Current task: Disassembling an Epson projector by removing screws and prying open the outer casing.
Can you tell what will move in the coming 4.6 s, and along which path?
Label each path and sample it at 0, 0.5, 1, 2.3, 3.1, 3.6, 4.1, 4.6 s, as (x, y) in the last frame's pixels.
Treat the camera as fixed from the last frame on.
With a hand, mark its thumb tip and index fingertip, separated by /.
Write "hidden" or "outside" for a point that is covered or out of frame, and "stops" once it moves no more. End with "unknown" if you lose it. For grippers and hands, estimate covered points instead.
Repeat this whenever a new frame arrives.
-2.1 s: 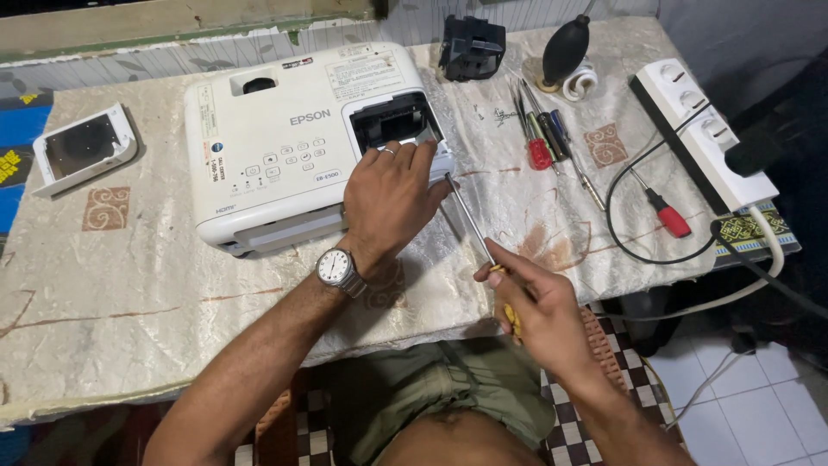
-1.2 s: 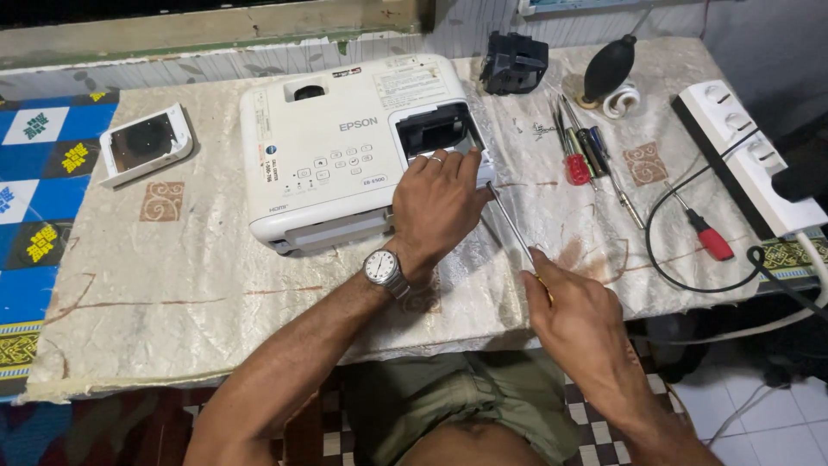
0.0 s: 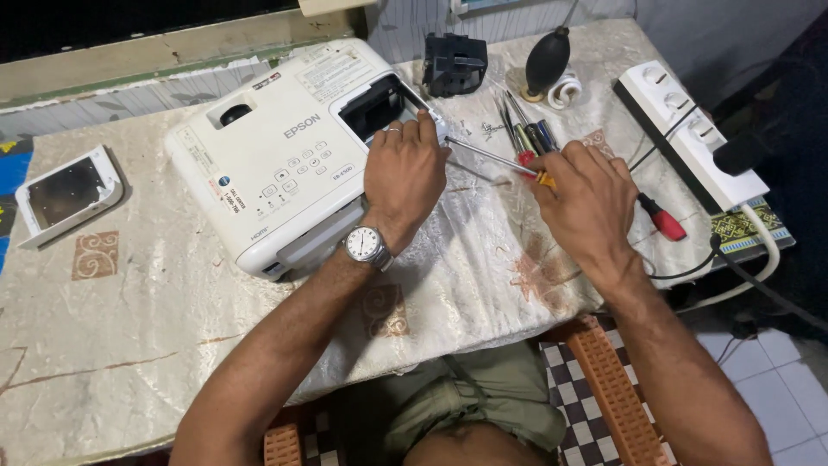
yellow-handled screwdriver: (530, 173) (530, 184) (531, 190) (522, 202) (527, 193) (540, 196) (532, 192) (534, 194)
long white projector casing panel: (334, 225) (333, 224) (337, 221) (351, 211) (351, 211) (351, 211) (336, 222) (335, 221)
left hand: (448, 152)/(423, 112) (442, 154)/(423, 114) (471, 166)/(483, 154) (489, 177)/(494, 169) (500, 171)/(502, 165) (508, 181)/(515, 166) (434, 157)/(426, 116) (439, 155)/(430, 117)
right hand: (531, 187)/(534, 170) (534, 196)/(536, 179) (513, 198)/(509, 182) (540, 208)/(525, 208) (545, 226)/(548, 201) (565, 228)/(567, 217) (555, 220)/(557, 210) (559, 225)/(561, 213)

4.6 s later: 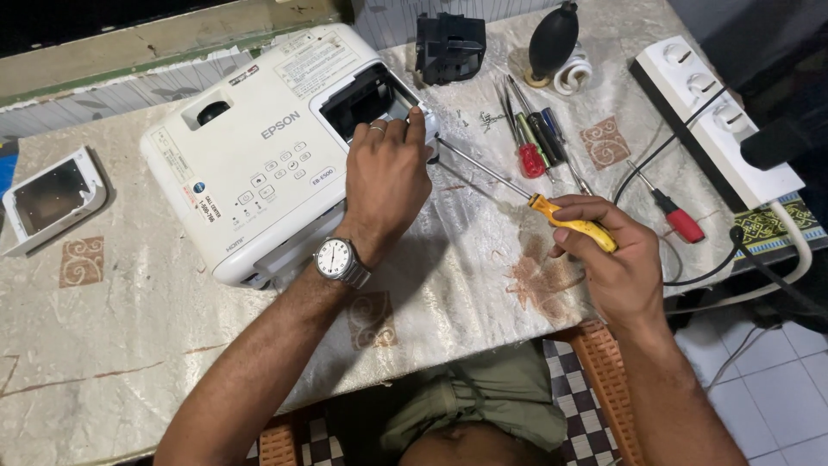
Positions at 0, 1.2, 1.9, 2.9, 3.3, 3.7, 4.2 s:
white Epson projector: (283, 153) (284, 159) (284, 159) (284, 159) (284, 159) (284, 159) (304, 155)
yellow-handled screwdriver: (532, 198) (580, 173) (595, 167) (447, 273) stops
long white projector casing panel: (316, 232) (325, 226) (325, 226) (325, 226) (325, 226) (325, 226) (352, 210)
left hand: (430, 154)/(418, 113) (488, 101)/(493, 102) (478, 92)/(489, 90) (387, 215)/(402, 212) (388, 211)/(405, 203) (387, 208)/(402, 208) (267, 51)/(245, 75)
right hand: (559, 233)/(562, 219) (596, 204)/(598, 189) (611, 199)/(614, 185) (476, 312)/(466, 274) (477, 303)/(466, 269) (473, 301)/(464, 269) (474, 278)/(445, 253)

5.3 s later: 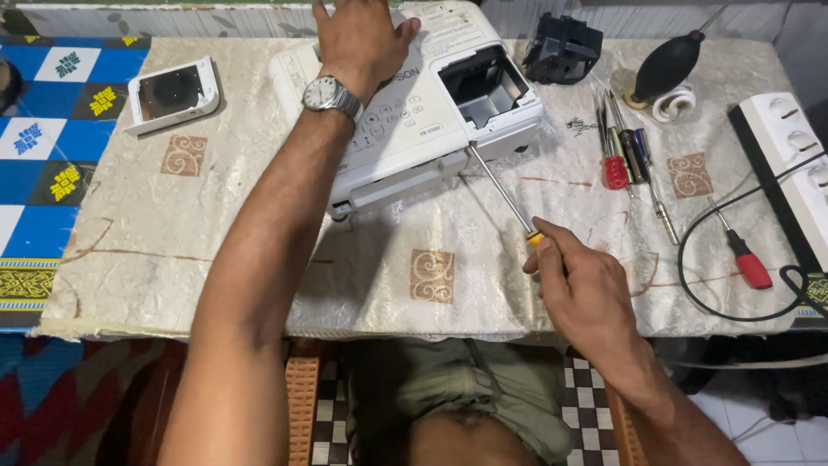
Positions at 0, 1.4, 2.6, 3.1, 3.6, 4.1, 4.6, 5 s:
yellow-handled screwdriver: (532, 234) (524, 236) (541, 256) (669, 184) (653, 183) (442, 269) (414, 281) (413, 282)
left hand: (417, 21)/(386, 25) (493, 148)/(496, 160) (478, 152)/(500, 154) (589, 141)/(582, 144) (583, 127)/(596, 116) (393, 205)/(418, 212) (368, 209)/(393, 214) (370, 204)/(389, 219)
right hand: (545, 247)/(535, 223) (496, 207)/(494, 217) (506, 215)/(507, 220) (663, 127)/(659, 136) (654, 128)/(648, 137) (432, 280)/(419, 268) (417, 297)/(395, 280) (420, 291)/(387, 283)

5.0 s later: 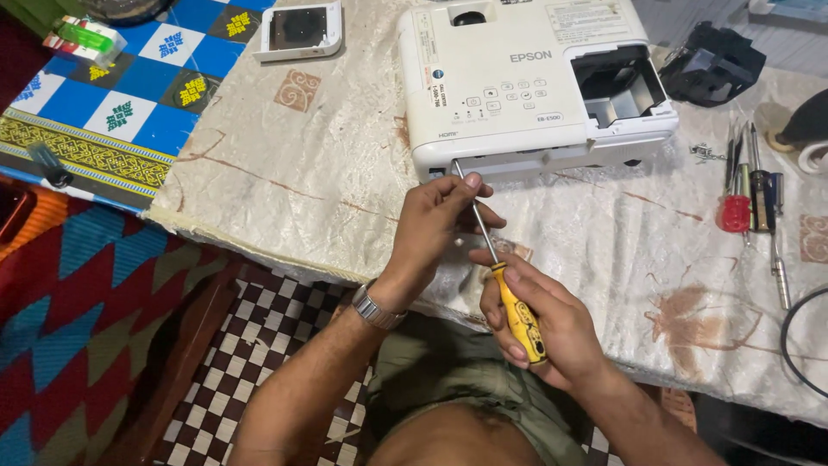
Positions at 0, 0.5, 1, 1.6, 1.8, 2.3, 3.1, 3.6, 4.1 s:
left hand: (477, 177)/(488, 197) (473, 180)/(490, 195) (467, 182)/(489, 192) (465, 179)/(491, 186) (469, 179)/(493, 187) (473, 179)/(483, 201) (455, 34)/(433, 31) (417, 7)/(403, 3) (471, 155)/(447, 169)
right hand: (506, 275)/(471, 260) (498, 274)/(469, 259) (483, 280)/(466, 256) (486, 275)/(469, 250) (488, 276)/(470, 251) (495, 272)/(467, 252) (492, 265)/(468, 241) (484, 268)/(475, 238) (452, 267)/(470, 239)

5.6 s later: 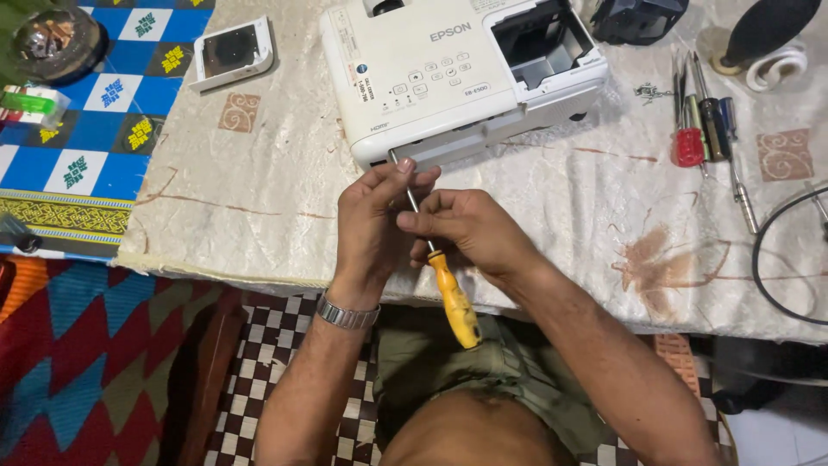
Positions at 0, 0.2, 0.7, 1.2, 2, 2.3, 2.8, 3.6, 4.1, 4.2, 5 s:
yellow-handled screwdriver: (435, 252) (438, 252) (446, 261) (635, 235) (665, 177) (654, 170) hidden hidden (622, 169) stops
long white projector casing panel: (488, 129) (488, 129) (488, 129) (488, 129) (488, 129) (488, 129) (469, 119) (488, 162) (461, 120) (437, 92) (187, 38)
left hand: (410, 164)/(416, 163) (400, 160)/(421, 154) (410, 167)/(422, 160) (570, 130)/(568, 125) (533, 168)/(558, 137) (375, 175)/(342, 131) (397, 178)/(331, 137) (378, 236)/(336, 193) (343, 218)/(308, 195) (296, 206)/(259, 197) (162, 89)/(160, 77)
right hand: (403, 219)/(411, 228) (414, 214)/(397, 230) (415, 235)/(423, 235) (626, 184)/(631, 183) (658, 162)/(663, 146) (642, 158)/(657, 144) (556, 121)/(588, 55) (596, 157)/(624, 96) (645, 126)/(644, 86) unknown

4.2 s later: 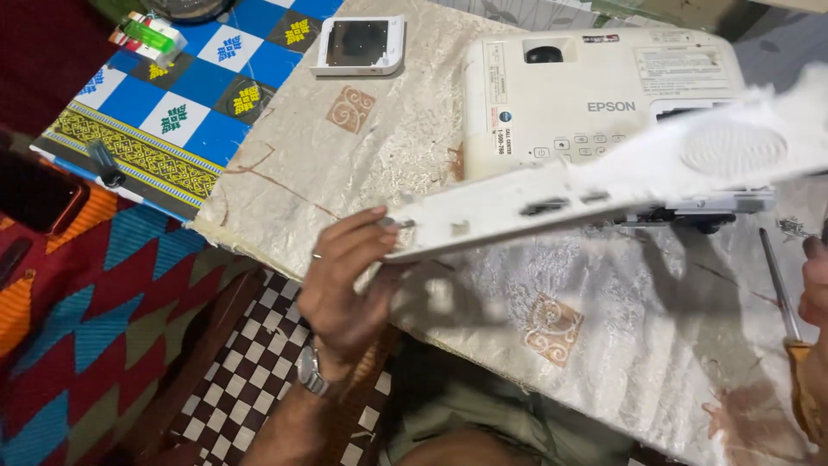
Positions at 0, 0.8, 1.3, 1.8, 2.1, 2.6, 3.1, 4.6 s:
white Epson projector: (608, 123) (608, 123) (608, 123) (608, 123) (608, 123) (600, 137) (607, 134) (600, 144)
long white projector casing panel: (608, 188) (337, 30) (343, 20) (339, 32) (341, 31) (336, 40) stops
left hand: (413, 256)/(385, 241) (305, 84)/(309, 73) (355, 76)/(351, 68) (366, 99)/(355, 83) (384, 102)/(356, 72) (503, 64)/(483, 60) (508, 51)/(468, 55) (461, 68)/(470, 44)

